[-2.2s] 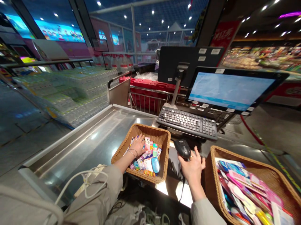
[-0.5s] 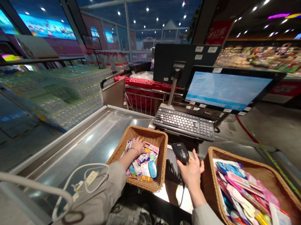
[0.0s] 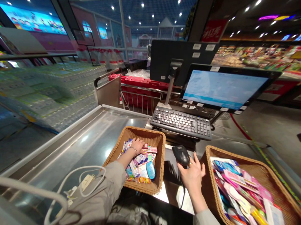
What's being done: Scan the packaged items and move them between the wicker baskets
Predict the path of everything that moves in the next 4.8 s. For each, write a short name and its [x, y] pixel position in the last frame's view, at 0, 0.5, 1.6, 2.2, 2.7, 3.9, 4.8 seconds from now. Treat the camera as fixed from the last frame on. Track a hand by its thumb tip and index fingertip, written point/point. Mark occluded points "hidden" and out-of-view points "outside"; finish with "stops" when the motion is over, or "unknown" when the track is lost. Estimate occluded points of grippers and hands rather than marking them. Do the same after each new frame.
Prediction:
black handheld barcode scanner: [181, 156] [181, 156] [172, 152] [169, 153] [169, 155] [201, 162] [241, 183]
slim pink toothbrush pack: [150, 149] [150, 149] [155, 138] [158, 138] [159, 139] [192, 148] [228, 165]
left hand: [147, 153]/[144, 146] [148, 153]/[145, 148] [149, 141]/[149, 134] [152, 140]/[151, 133] [153, 141]/[153, 133] [180, 146]/[181, 137] [206, 157]/[210, 149]
right hand: [178, 160]/[180, 158] [179, 162]/[181, 159] [174, 160]/[173, 158] [171, 161]/[170, 159] [172, 163]/[170, 160] [202, 172]/[201, 166] [236, 189]/[238, 186]

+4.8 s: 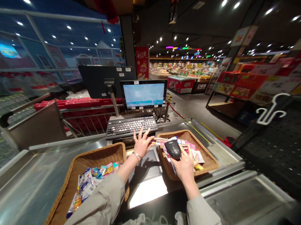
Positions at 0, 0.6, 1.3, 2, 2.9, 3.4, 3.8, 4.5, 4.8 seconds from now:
black handheld barcode scanner: [173, 149] [186, 150] [192, 151] [179, 145] [149, 147] [143, 150] stops
slim pink toothbrush pack: [160, 142] [172, 147] [177, 149] stops
blue oval packaged item: [120, 187] [120, 187] [120, 187] [120, 187] [120, 187] [120, 187] [120, 187] [115, 177] [110, 176]
left hand: [154, 144]/[154, 137] [162, 147]/[165, 141] [169, 151]/[176, 145] [156, 147]/[157, 138] [118, 159]/[119, 151] [114, 175]/[115, 164] [117, 189]/[122, 177] [114, 183]/[113, 173] [109, 183]/[108, 172]
right hand: [171, 154]/[173, 152] [182, 154]/[187, 150] [190, 156]/[194, 151] [177, 150]/[180, 149] [148, 152]/[150, 149] [142, 155]/[145, 152] [142, 157]/[145, 154] stops

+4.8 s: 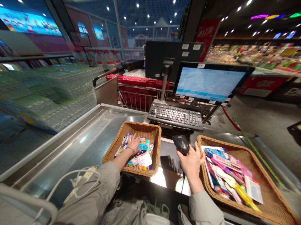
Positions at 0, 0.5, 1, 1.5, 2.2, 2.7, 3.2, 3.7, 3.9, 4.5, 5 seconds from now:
black handheld barcode scanner: [181, 144] [182, 144] [182, 144] [182, 144] [179, 142] [175, 141] [173, 140] [172, 141] stops
blue oval packaged item: [143, 147] [144, 146] [144, 146] [143, 144] [146, 137] [150, 133] [154, 130] [156, 131] stops
left hand: [140, 151]/[141, 143] [142, 151]/[142, 143] [140, 153]/[142, 145] [141, 146]/[141, 145] [143, 138]/[144, 137] [148, 135]/[149, 132] [150, 132]/[152, 129] [152, 132]/[154, 129] stops
right hand: [179, 149]/[182, 147] [180, 149]/[182, 147] [180, 149]/[182, 147] [181, 149]/[183, 148] [179, 148]/[180, 143] [175, 147]/[176, 147] [175, 147]/[174, 147] [173, 148]/[173, 147] stops

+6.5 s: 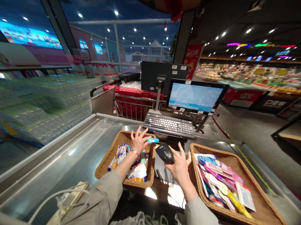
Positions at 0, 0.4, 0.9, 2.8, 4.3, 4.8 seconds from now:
black handheld barcode scanner: [165, 153] [165, 153] [171, 152] [238, 188] hidden [212, 162]
blue oval packaged item: [153, 141] [152, 141] [156, 141] [211, 159] [212, 182] [212, 182]
left hand: [148, 141]/[152, 137] [147, 141]/[150, 137] [151, 140]/[154, 137] [199, 162]/[205, 160] [206, 166]/[208, 158] [181, 152]/[182, 145]
right hand: [168, 161]/[165, 156] [168, 161]/[166, 157] [173, 160]/[172, 158] [233, 192]/[241, 188] unknown

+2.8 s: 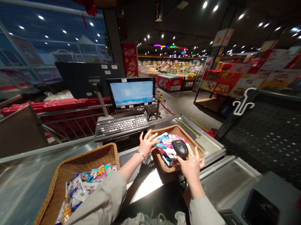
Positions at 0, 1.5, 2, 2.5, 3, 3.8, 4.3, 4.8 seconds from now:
black handheld barcode scanner: [180, 149] hidden [163, 140] [143, 143] [135, 147] [129, 151] [130, 151] [132, 150]
blue oval packaged item: [161, 139] [167, 156] stops
long white and purple toothbrush pack: hidden hidden hidden hidden hidden [91, 203] [91, 203] [95, 197]
left hand: [156, 146]/[160, 142] [161, 146]/[161, 139] [141, 147]/[140, 140] [114, 157]/[113, 150] [98, 171]/[96, 164] [80, 203]/[87, 188] [78, 202]/[84, 191] [81, 199]/[80, 199]

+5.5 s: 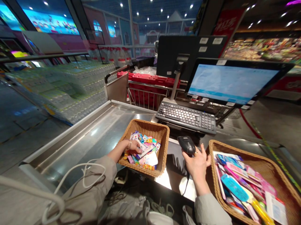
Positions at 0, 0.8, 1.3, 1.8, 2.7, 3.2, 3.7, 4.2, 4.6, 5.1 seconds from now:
black handheld barcode scanner: [186, 146] [193, 149] [191, 148] [187, 144] [176, 143] [173, 145] [172, 146] [173, 146] [174, 146] [176, 144]
long white and purple toothbrush pack: [146, 151] [152, 156] [152, 154] [151, 140] [157, 131] [159, 131] [160, 131] [161, 131] [162, 130] [165, 129]
left hand: [139, 151]/[139, 147] [149, 149]/[151, 149] [150, 148]/[150, 148] [146, 138]/[147, 135] [149, 133]/[151, 129] [150, 134]/[152, 129] [152, 134]/[154, 129] [153, 134]/[155, 129] [154, 133]/[155, 128] [156, 131]/[158, 127]
right hand: [184, 150]/[188, 146] [190, 154]/[194, 151] [189, 152]/[191, 150] [185, 149]/[187, 146] [177, 150]/[177, 148] [174, 152]/[173, 150] [173, 153]/[173, 151] [174, 153]/[174, 148] [175, 153]/[173, 149] [178, 152]/[177, 147]

